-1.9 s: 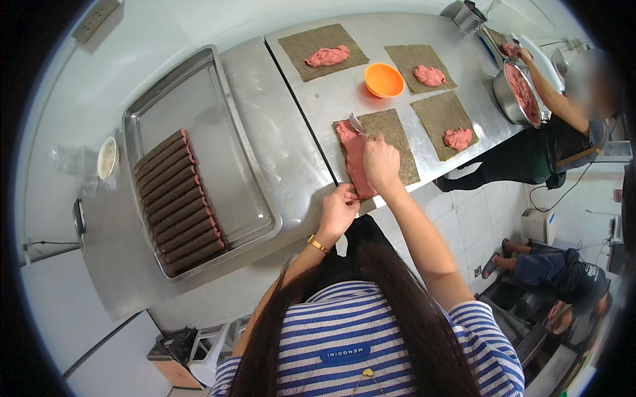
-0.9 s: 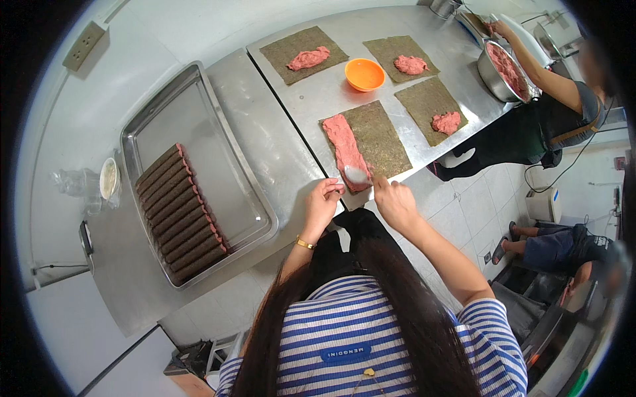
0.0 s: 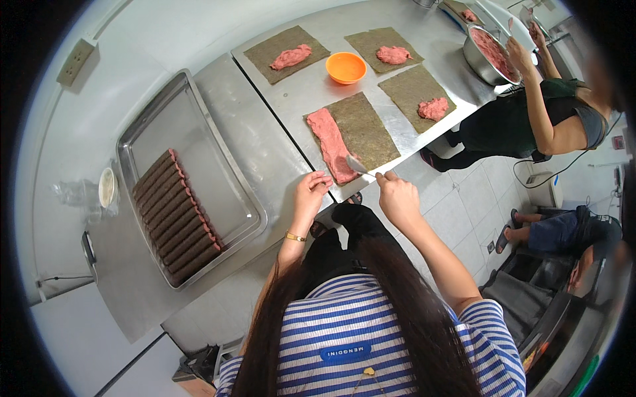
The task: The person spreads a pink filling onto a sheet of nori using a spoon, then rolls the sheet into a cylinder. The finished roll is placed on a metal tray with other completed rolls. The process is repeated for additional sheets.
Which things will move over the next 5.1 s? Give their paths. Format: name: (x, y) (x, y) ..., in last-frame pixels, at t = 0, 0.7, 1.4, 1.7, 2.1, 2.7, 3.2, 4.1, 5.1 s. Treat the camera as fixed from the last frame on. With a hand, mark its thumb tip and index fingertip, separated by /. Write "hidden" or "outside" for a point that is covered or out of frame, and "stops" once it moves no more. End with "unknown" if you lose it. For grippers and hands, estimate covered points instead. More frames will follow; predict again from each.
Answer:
metal spoon: (366, 172) (396, 124) (386, 128) (383, 126) (383, 126) (352, 143) (360, 161) (322, 113) (319, 98)
left hand: (323, 183)/(324, 172) (326, 179)/(325, 172) (340, 180)/(333, 176) (342, 183)/(334, 178) (339, 187)/(334, 183) (341, 184)/(336, 180) (343, 186)/(329, 180) stops
right hand: (382, 188)/(383, 181) (395, 141)/(398, 136) (390, 144)/(394, 131) (389, 141)/(390, 130) (402, 135)/(391, 124) (378, 134)/(360, 133) (383, 152)/(369, 151) (344, 110)/(336, 109) (339, 95)/(337, 94)

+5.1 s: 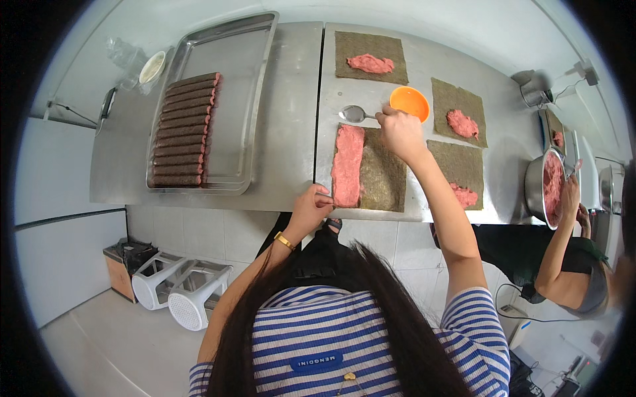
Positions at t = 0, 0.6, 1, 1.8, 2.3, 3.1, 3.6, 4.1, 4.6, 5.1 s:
metal spoon: (367, 116) (369, 137) (359, 209) (381, 184) (377, 192) (369, 205) (354, 196) (372, 172) (369, 183) (375, 139)
left hand: (331, 206)/(326, 193) (329, 206)/(326, 193) (324, 207)/(324, 193) (380, 252)/(384, 209) (385, 237)/(391, 212) (385, 238)/(391, 211) (382, 237)/(393, 218) (379, 246)/(393, 215) unknown
right hand: (386, 126)/(385, 124) (388, 147)/(382, 141) (382, 214)/(374, 209) (393, 201)/(388, 192) (375, 225)/(373, 212) (382, 225)/(382, 208) (371, 218)/(366, 202) (397, 186)/(388, 173) (395, 191)/(385, 182) (394, 153)/(388, 142)

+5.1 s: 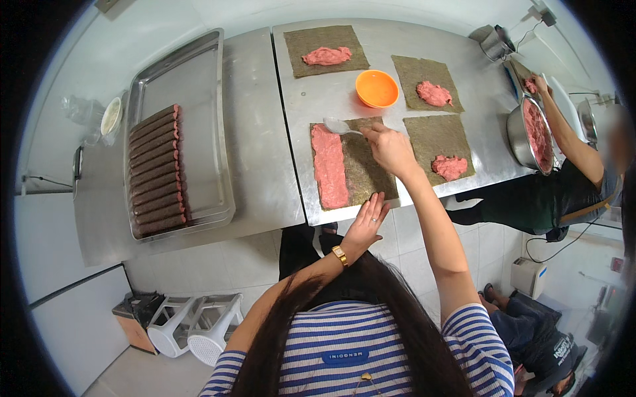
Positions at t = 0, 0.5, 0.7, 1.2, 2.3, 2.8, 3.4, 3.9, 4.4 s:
metal spoon: (350, 131) (346, 157) (342, 132) (339, 130) hidden (396, 130) (391, 123) stops
left hand: (381, 237)/(386, 203) (379, 237)/(385, 203) (379, 236)/(386, 202) (376, 233)/(386, 201) (384, 238)/(384, 207) (340, 251)/(355, 243) (299, 169)/(302, 167) (302, 183)/(310, 190) (317, 178)/(325, 177)
right hand: (373, 140)/(364, 131) (377, 167)/(367, 159) (367, 143)/(359, 136) (362, 142)/(353, 134) (374, 209)/(371, 208) (398, 144)/(389, 140) (373, 193)/(377, 188) (324, 216)/(329, 211) (337, 210)/(342, 209)

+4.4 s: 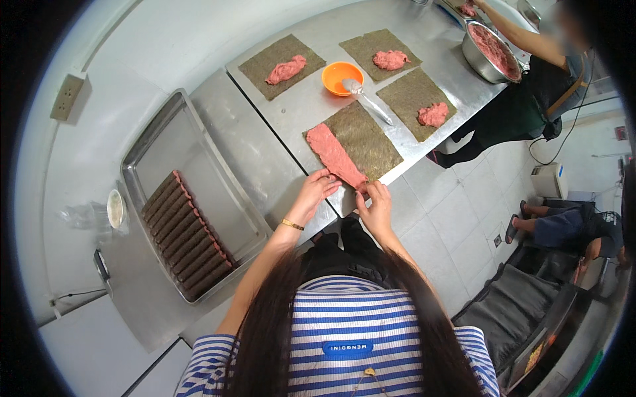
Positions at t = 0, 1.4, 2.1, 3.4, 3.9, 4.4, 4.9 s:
nori sheet with pink filling: (354, 145) (356, 148) (357, 146) (339, 154) stops
left hand: (328, 177)/(334, 173) (339, 145)/(325, 140) (325, 151)/(339, 139) (310, 170)/(316, 156) (305, 169)/(307, 158) (303, 170)/(304, 158) (300, 171)/(299, 160)
right hand: (358, 195)/(362, 192) (346, 181)/(347, 159) (347, 169)/(351, 150) (365, 182)/(362, 171) (346, 173)/(344, 167) (379, 176)/(375, 168) (347, 179)/(340, 163)

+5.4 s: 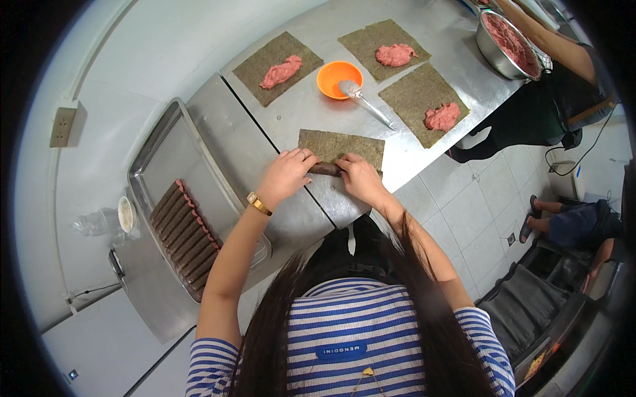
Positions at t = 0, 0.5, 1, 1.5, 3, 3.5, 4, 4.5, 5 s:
nori sheet with pink filling: (340, 156) (338, 155) (340, 151) (339, 150) (352, 154) (342, 146) (338, 143) stops
left hand: (307, 177)/(314, 160) (306, 172)/(311, 159) (308, 159)/(313, 146) (313, 162)/(318, 150) (322, 160)/(327, 148) (320, 161)/(320, 139) (331, 163)/(329, 138) (333, 161)/(329, 139) (337, 161)/(328, 138)
right hand: (343, 175)/(338, 161) (363, 176)/(360, 164) (342, 171)/(339, 159) (360, 164)/(358, 155) (373, 169)/(375, 152) (343, 154)/(343, 142) (335, 95)/(338, 79) (330, 121)/(318, 108) (335, 103)/(333, 90)

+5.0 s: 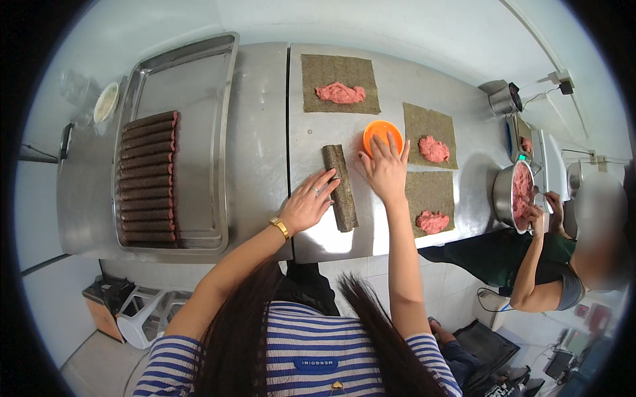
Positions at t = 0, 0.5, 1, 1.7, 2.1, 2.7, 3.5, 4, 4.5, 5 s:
nori sheet with pink filling: (340, 188) (340, 188) (339, 188) (340, 188) (339, 188) (337, 188) (338, 189) (339, 188) (334, 178) (325, 197)
right hand: (365, 155)/(371, 143) (346, 179)/(347, 166) (362, 152)/(371, 142) (363, 178)/(373, 159) (367, 157)/(370, 150) (351, 236)/(353, 209) (349, 195)/(342, 168) (344, 174)/(346, 151) (331, 197)/(338, 181) (332, 220)/(340, 205)

